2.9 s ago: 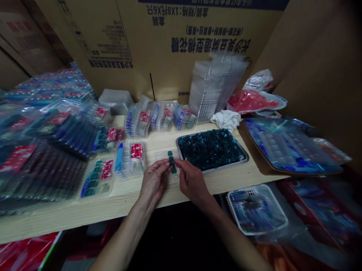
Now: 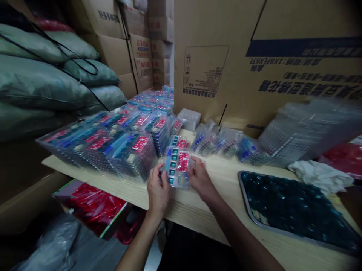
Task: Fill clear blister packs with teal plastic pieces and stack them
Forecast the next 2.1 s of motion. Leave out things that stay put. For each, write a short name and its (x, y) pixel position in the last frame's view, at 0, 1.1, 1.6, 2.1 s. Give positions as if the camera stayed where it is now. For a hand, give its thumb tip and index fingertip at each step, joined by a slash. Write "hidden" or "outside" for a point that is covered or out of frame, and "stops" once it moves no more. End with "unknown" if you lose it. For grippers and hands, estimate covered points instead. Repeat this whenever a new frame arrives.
left hand: (167, 171)/(165, 164) (200, 173)/(197, 163) (257, 191)/(254, 194) (278, 191)/(272, 190)
right hand: (190, 170)/(190, 157) (299, 201)/(302, 193) (335, 184)/(330, 182) outside

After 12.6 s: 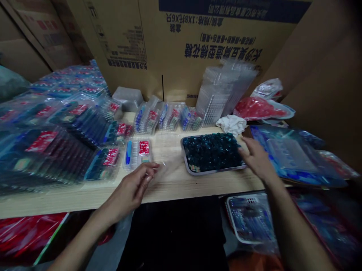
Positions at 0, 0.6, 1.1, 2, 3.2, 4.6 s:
clear blister pack: (165, 169) (165, 174) (165, 169) (165, 169) (164, 179) (170, 179)
teal plastic piece: hidden hidden hidden (178, 156) (164, 162) (191, 153)
left hand: (152, 180)/(158, 180) (169, 193)/(177, 187) (188, 161)/(190, 160) (180, 156)/(179, 153) (165, 162)/(167, 160) (191, 152)/(194, 151)
right hand: (239, 149)/(240, 139) (203, 156)/(199, 155) (202, 153)/(198, 150) (182, 165)/(180, 157) (178, 190)/(168, 185) (207, 164)/(203, 157)

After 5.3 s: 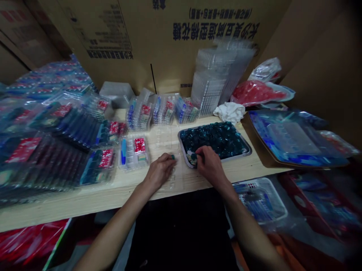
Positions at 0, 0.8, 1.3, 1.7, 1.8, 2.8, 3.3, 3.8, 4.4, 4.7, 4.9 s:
clear blister pack: (170, 175) (170, 175) (166, 175) (164, 173) (164, 173) (170, 163) (169, 168) stops
teal plastic piece: (194, 156) (175, 162) (168, 162) (170, 159) stops
teal plastic piece: hidden hidden hidden (163, 163) (165, 165) (173, 162) hidden hidden hidden hidden (174, 165)
teal plastic piece: hidden hidden hidden hidden hidden hidden (187, 153) (185, 149) (180, 156) (176, 161) (166, 165)
left hand: (172, 165)/(177, 164) (176, 162)/(175, 158) (168, 162)/(169, 158) (163, 163)/(163, 160) (165, 165)/(166, 162) (173, 163)/(175, 163) (187, 155)/(185, 150) (187, 148)/(188, 146) (181, 151)/(181, 152) (178, 161)/(176, 156) (169, 164)/(168, 161)
right hand: (200, 157)/(197, 155) (181, 169)/(176, 158) (178, 187)/(169, 180) (175, 191)/(165, 184) (175, 191)/(164, 185) (203, 160)/(202, 157) (190, 155)/(187, 153) (210, 142)/(209, 133) (185, 157)/(182, 157) (182, 159)/(179, 160) (184, 167)/(180, 170)

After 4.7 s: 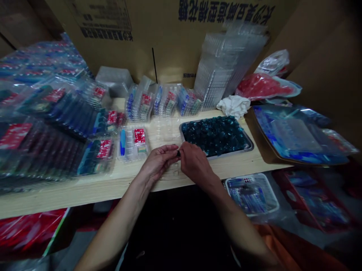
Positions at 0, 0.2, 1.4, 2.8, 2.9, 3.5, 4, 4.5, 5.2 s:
teal plastic piece: (178, 153) (168, 157) (176, 162) (172, 164) stops
teal plastic piece: hidden hidden (196, 149) (176, 153) (174, 152) (175, 155) (174, 158) (171, 158) hidden
left hand: (180, 153)/(178, 148) (171, 156)/(169, 153) (172, 169)/(178, 165) (178, 155)/(178, 148) (174, 151)/(175, 148) (174, 151)/(174, 152) (174, 160)/(179, 153) (169, 159)/(167, 157) (174, 179)/(180, 173)
right hand: (184, 151)/(181, 152) (185, 160)/(181, 162) (200, 158)/(196, 155) (182, 151)/(179, 151) (183, 150)/(179, 148) (178, 159)/(175, 154) (179, 159)/(176, 159) (179, 161)/(175, 159) (184, 168)/(180, 164)

